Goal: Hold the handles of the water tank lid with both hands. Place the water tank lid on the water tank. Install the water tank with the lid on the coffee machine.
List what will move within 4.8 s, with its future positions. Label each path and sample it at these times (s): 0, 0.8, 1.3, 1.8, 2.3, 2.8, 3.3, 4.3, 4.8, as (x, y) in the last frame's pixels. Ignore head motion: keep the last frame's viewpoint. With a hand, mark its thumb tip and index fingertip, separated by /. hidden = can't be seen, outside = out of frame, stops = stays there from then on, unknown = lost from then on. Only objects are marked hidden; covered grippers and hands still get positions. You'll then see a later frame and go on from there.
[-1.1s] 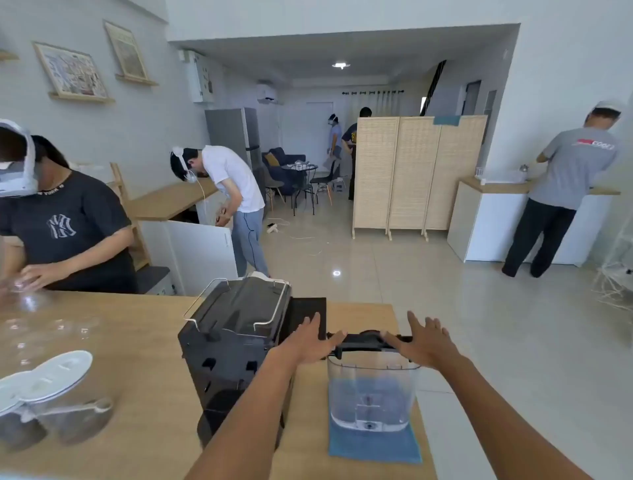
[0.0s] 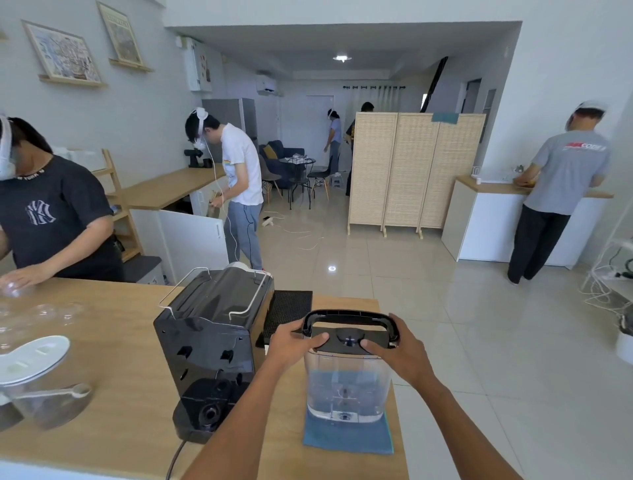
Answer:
black water tank lid with handle: (349, 336) (348, 333) (349, 332) (350, 336) (350, 341) (343, 344) (284, 345) (184, 323) (184, 328)
clear plastic water tank: (347, 386) (347, 386) (347, 386) (347, 386) (347, 387) (344, 391) (288, 401) (188, 377) (189, 381)
left hand: (331, 336)/(322, 325) (320, 333)/(315, 314) (326, 312)/(318, 302) (331, 337)/(319, 313) (335, 356)/(320, 319) (327, 364)/(311, 325) (258, 374)/(241, 327) (159, 343)/(149, 299) (159, 345)/(154, 304)
right hand: (362, 342)/(379, 318) (363, 336)/(380, 310) (375, 315)/(380, 305) (369, 343)/(378, 318) (364, 360)/(378, 318) (357, 378)/(369, 324) (299, 384)/(316, 320) (187, 358)/(225, 302) (191, 360)/(227, 308)

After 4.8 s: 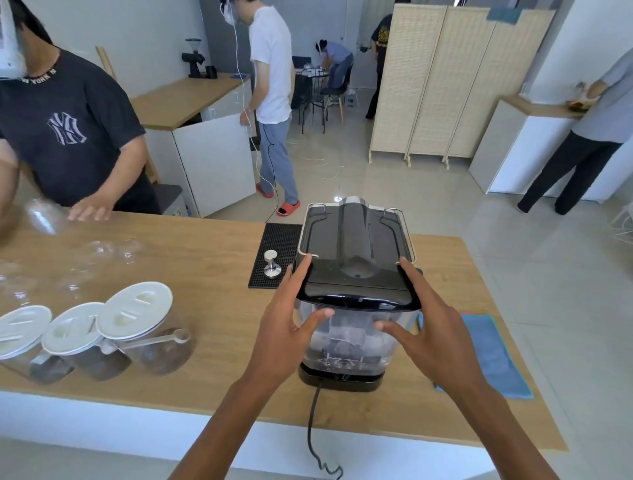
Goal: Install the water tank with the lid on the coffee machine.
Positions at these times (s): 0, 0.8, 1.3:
left hand: (332, 305)/(309, 254) (330, 321)/(309, 269) (330, 324)/(301, 266)
right hand: (378, 323)/(403, 260) (372, 332)/(400, 272) (375, 334)/(403, 273)

